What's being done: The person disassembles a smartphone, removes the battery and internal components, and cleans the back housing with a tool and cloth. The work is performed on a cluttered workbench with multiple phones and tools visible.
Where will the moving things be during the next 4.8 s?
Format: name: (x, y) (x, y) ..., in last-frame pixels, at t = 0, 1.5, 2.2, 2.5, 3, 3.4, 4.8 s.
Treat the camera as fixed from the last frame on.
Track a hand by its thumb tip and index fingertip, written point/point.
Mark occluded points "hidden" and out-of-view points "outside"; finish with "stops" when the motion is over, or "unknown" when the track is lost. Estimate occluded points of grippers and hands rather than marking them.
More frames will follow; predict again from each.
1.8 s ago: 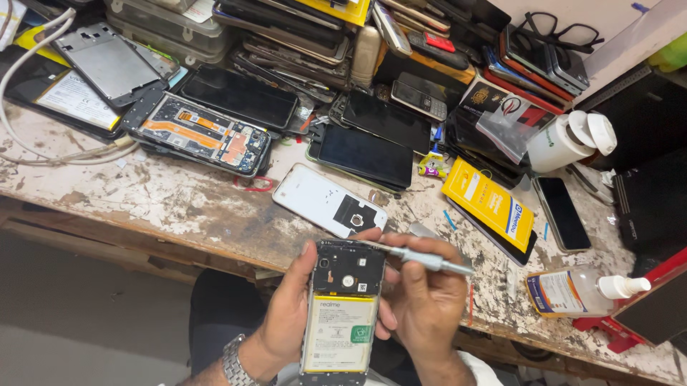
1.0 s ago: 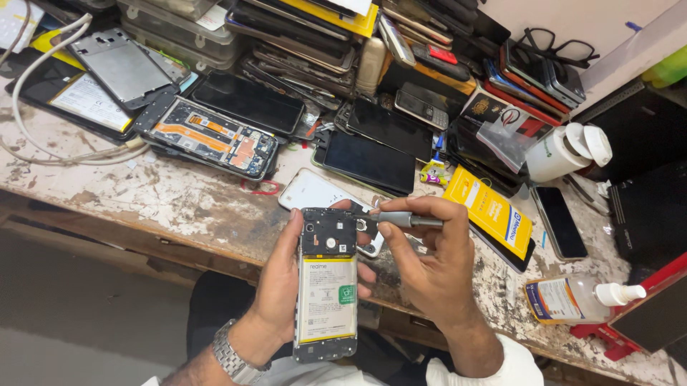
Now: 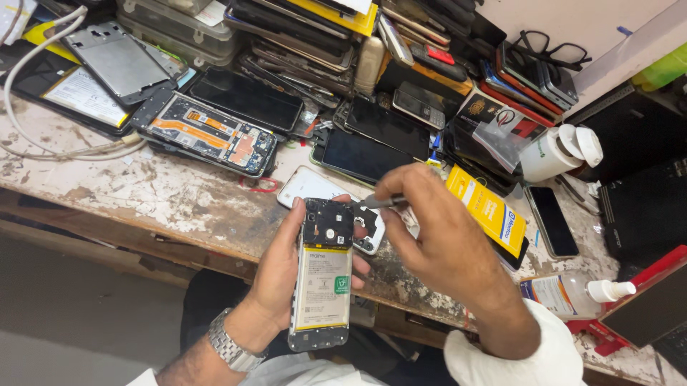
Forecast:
opened smartphone with exposed battery: (323, 274) (343, 258) (341, 262) (345, 263) (349, 260) (347, 259) (352, 262)
silver precision screwdriver: (377, 202) (391, 203) (385, 203) (390, 204) (399, 197) (395, 198) (394, 203)
black motherboard cover plate: (328, 223) (348, 210) (347, 215) (354, 216) (358, 214) stops
left hand: (295, 202)/(350, 199) (317, 189)/(366, 177) (319, 193)/(366, 183) (325, 193)/(371, 185) (330, 191)/(374, 181) (330, 190)/(372, 179) (332, 191)/(375, 175)
right hand: (379, 204)/(384, 187) (382, 210)/(387, 196) (380, 215)/(388, 189) (387, 216)/(395, 179) (404, 203)/(411, 184) (403, 207)/(409, 180) (392, 213)/(399, 199)

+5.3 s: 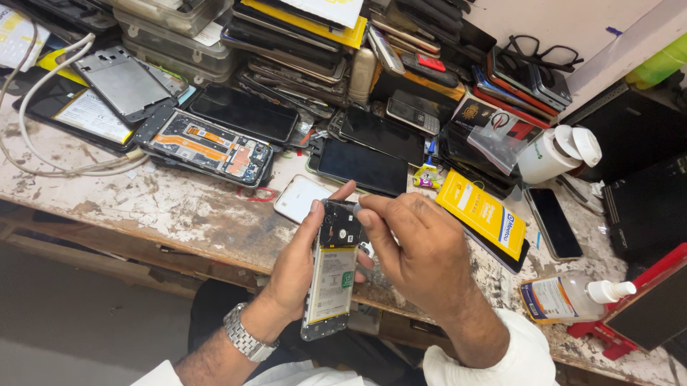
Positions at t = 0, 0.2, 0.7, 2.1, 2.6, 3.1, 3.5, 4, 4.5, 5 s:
opened smartphone with exposed battery: (332, 270) (330, 271) (332, 270) (331, 261) (330, 266) (332, 265) (330, 262) (324, 272) (324, 255) (339, 274)
silver precision screwdriver: (359, 209) (369, 211) (373, 210) (358, 226) (351, 229) (362, 222) (363, 226) (386, 215) (433, 230) (401, 238)
black motherboard cover plate: (340, 224) (338, 225) (341, 224) (336, 213) (337, 219) (338, 217) (336, 214) (326, 223) (322, 207) (343, 225)
left hand: (312, 202)/(353, 186) (314, 203)/(355, 188) (315, 201)/(356, 185) (305, 196)/(350, 181) (306, 198)/(352, 184) (308, 200)/(352, 186) (308, 197)/(351, 183) (293, 206)/(355, 217) (284, 192)/(348, 199) (308, 206)/(371, 221)
right hand: (362, 219)/(368, 202) (357, 221)/(366, 197) (365, 217)/(378, 182) (361, 240)/(362, 220) (356, 239)/(359, 218) (361, 236)/(367, 195) (356, 239)/(363, 212) (382, 219)/(380, 203) (425, 233)/(437, 227) (399, 248)/(404, 234)

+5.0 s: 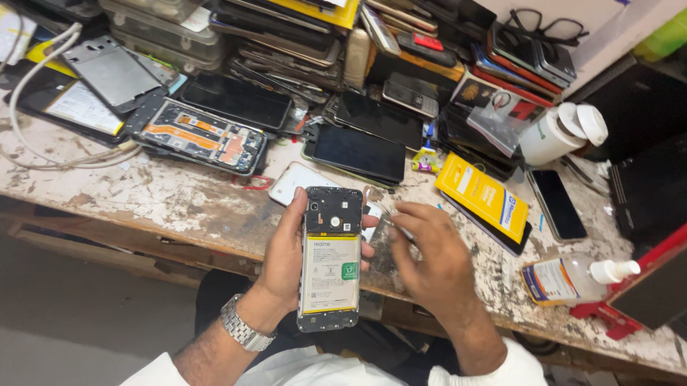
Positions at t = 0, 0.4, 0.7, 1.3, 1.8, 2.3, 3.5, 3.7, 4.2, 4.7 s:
opened smartphone with exposed battery: (331, 259) (334, 270) (335, 269) (335, 269) (340, 269) (334, 273) (319, 260) (317, 253) (320, 249) (324, 252)
silver precision screwdriver: (393, 222) hidden hidden hidden hidden hidden (402, 230) (399, 226) (377, 212) (354, 205)
black motherboard cover plate: (334, 210) (339, 221) (338, 221) (337, 219) (339, 216) (344, 223) (327, 213) (323, 206) (324, 203) (329, 206)
left hand: (297, 192)/(363, 206) (309, 199)/(360, 221) (311, 199)/(356, 219) (311, 196)/(360, 223) (315, 199)/(358, 212) (311, 202)/(363, 223) (290, 190)/(355, 190) (286, 184)/(350, 183) (293, 186)/(345, 177) (300, 189)/(347, 178)
right hand: (391, 232)/(395, 218) (365, 252)/(355, 217) (365, 271)/(349, 225) (357, 250)/(350, 213) (361, 257)/(344, 220) (352, 249)/(362, 208) (397, 241)/(408, 223) (397, 237)/(407, 224) (386, 222)/(390, 209) (362, 215)/(363, 199)

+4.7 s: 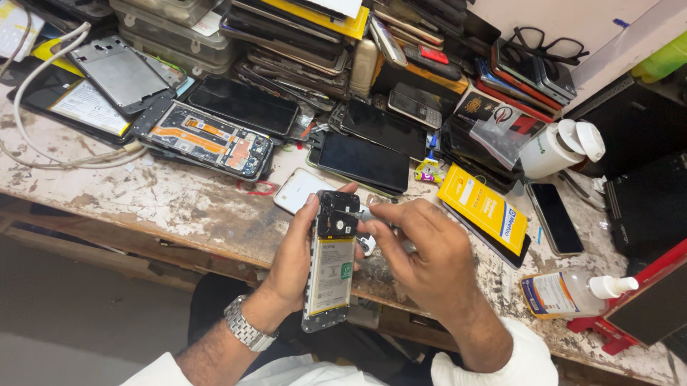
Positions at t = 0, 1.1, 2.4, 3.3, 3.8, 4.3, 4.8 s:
opened smartphone with exposed battery: (332, 261) (331, 261) (319, 256) (324, 256) (323, 257) (318, 281) (308, 276)
silver precision screwdriver: (366, 214) (374, 215) (405, 209) hidden hidden hidden hidden
black motherboard cover plate: (338, 214) (340, 215) (320, 206) (328, 207) (335, 184) (335, 191) (340, 198)
left hand: (311, 197)/(355, 187) (312, 196)/(359, 188) (283, 190)/(342, 203) (298, 190)/(344, 209) (296, 191)/(349, 205) (299, 212)/(347, 224) (267, 209)/(334, 221)
right hand: (374, 225)/(375, 209) (371, 228)/(380, 192) (399, 216)/(409, 207) (343, 232)/(337, 194) (363, 191)/(347, 172) (345, 176)/(335, 183) (351, 181)/(345, 180)

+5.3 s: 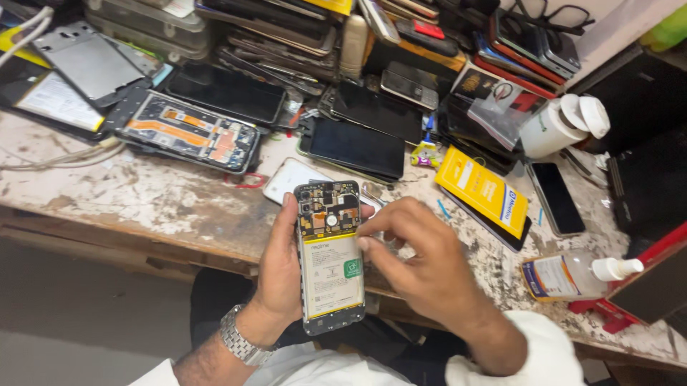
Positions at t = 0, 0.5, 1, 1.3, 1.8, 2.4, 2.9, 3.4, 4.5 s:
opened smartphone with exposed battery: (331, 257) (351, 260) (345, 243) (349, 251) (345, 248) (347, 251) (347, 243) (361, 304) (363, 274)
left hand: (286, 197)/(353, 200) (320, 206)/(370, 211) (293, 195)/(365, 191) (297, 205)/(365, 197) (287, 205)/(353, 193) (326, 211)/(360, 202) (299, 217)/(344, 189) (369, 271)/(398, 305) (387, 258)/(388, 230)
right hand: (368, 244)/(369, 234) (376, 246)/(382, 235) (372, 268)/(382, 247) (375, 259)/(382, 238) (376, 254)/(378, 236) (378, 254)/(387, 253) (389, 252)/(403, 221) (405, 253)/(415, 243) (371, 289)/(369, 285)

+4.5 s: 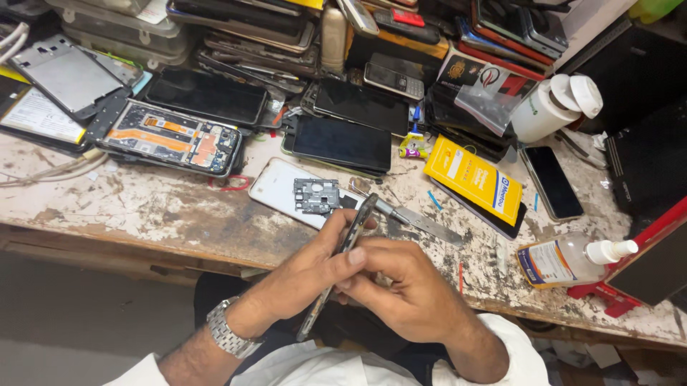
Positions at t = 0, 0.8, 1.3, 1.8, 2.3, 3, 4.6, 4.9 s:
opened smartphone with exposed battery: (337, 268) (333, 263) (336, 267) (335, 262) (329, 262) (352, 288) (189, 197) (155, 223)
left hand: (358, 251)/(366, 223) (338, 248)/(364, 222) (347, 254)/(368, 225) (339, 238)/(363, 212) (348, 263)/(355, 229) (382, 294)/(381, 250) (147, 184)/(224, 168) (86, 192)/(208, 162)
right hand: (344, 283)/(343, 279) (333, 276)/(329, 272) (336, 290)/(335, 281) (330, 286)/(342, 276) (329, 299)/(329, 291) (363, 322)/(357, 316) outside unknown

